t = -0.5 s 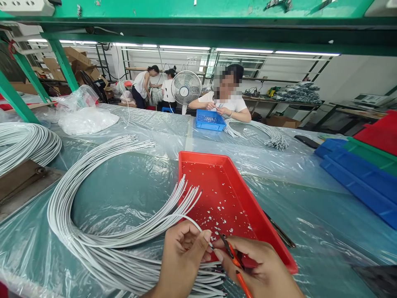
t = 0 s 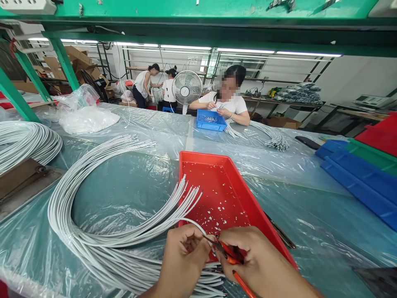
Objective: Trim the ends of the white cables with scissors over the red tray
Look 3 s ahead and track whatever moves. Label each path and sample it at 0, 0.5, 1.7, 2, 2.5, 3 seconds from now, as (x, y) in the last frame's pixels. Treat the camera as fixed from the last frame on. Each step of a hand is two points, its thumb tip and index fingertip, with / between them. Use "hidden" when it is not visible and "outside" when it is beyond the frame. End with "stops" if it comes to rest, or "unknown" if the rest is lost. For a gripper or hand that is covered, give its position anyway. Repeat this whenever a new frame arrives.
orange-handled scissors: (232, 260) (237, 237) (250, 232) (252, 229) (247, 227) (245, 220)
white cable: hidden hidden (201, 219) (217, 218) (212, 219) (210, 216)
left hand: (215, 236)/(208, 253) (210, 226)/(215, 246) (216, 238)/(218, 233) (210, 223)/(218, 220) (218, 215)/(219, 223) (212, 216)/(215, 217)
right hand: (231, 261)/(239, 267) (219, 241)/(225, 250) (223, 227)/(223, 223) (224, 223)/(227, 225) (227, 214)/(226, 220) (230, 208)/(227, 213)

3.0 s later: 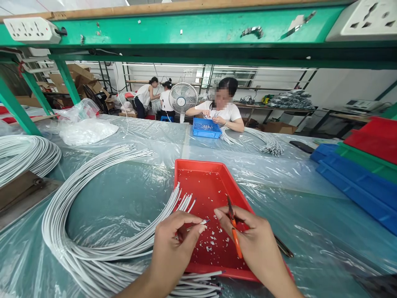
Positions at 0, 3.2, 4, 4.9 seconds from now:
orange-handled scissors: (234, 228) hidden (211, 268) (211, 239)
white cable: (200, 224) (171, 221) (172, 222) (179, 223)
left hand: (202, 225)/(204, 225) (185, 226)/(188, 244) (188, 229)/(189, 252) (188, 227)/(196, 234)

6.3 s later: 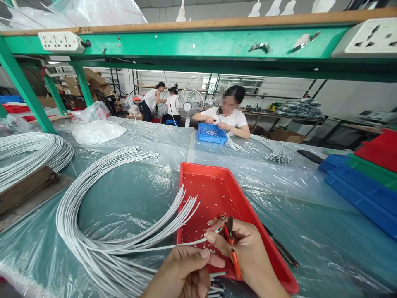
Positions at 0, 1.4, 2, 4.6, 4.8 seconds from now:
orange-handled scissors: (232, 244) (215, 216) (239, 238) hidden hidden
white cable: hidden hidden (197, 236) (179, 224) (181, 236)
left hand: (210, 247)/(226, 265) (210, 264)/(218, 268) (219, 250)/(224, 254) (199, 234)/(202, 238) (200, 241)/(203, 241)
right hand: (204, 238)/(209, 238) (202, 210)/(200, 216) (213, 236)/(213, 227) unknown

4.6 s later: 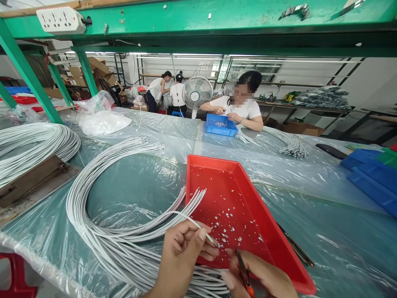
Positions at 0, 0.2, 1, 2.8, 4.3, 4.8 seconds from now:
orange-handled scissors: hidden hidden (236, 259) (260, 255) hidden hidden
white cable: (188, 218) (190, 230) (190, 248) (202, 237) (184, 212) (184, 211)
left hand: (210, 229)/(213, 234) (211, 236)/(213, 236) (212, 250)/(218, 243) (230, 245)/(227, 237) (208, 225)/(210, 237) (205, 224)/(210, 237)

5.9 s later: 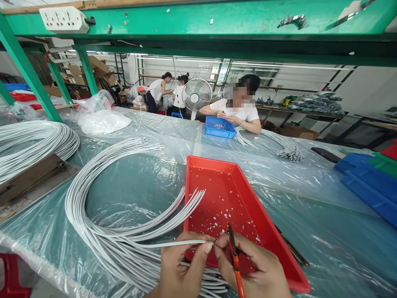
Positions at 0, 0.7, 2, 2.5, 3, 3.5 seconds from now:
orange-handled scissors: (235, 259) (243, 260) (270, 259) (262, 252) (264, 249) (263, 245)
white cable: (187, 243) (187, 226) (224, 242) (223, 240) (227, 241) (221, 237)
left hand: (206, 246)/(213, 243) (209, 230)/(213, 237) (226, 246)/(236, 244) (226, 246)/(232, 244) (226, 247)/(233, 246) (222, 241)/(227, 240)
right hand: (218, 248)/(219, 250) (237, 243)/(232, 237) (234, 254)/(230, 245) (231, 251)/(230, 244) (233, 246)/(239, 249) (236, 244)/(233, 235)

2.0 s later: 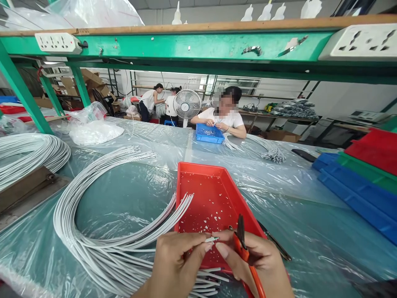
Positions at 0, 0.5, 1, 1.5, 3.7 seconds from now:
orange-handled scissors: (244, 252) (240, 247) (240, 244) (240, 241) hidden
white cable: (207, 240) (207, 240) (210, 240) (205, 237) (173, 217)
left hand: (208, 244)/(216, 242) (208, 244)/(213, 242) (209, 245)/(216, 244) (205, 240)/(210, 239) (190, 227)/(198, 242)
right hand: (215, 251)/(212, 243) (214, 249)/(213, 243) (215, 244)/(220, 246) (217, 242)/(216, 234) unknown

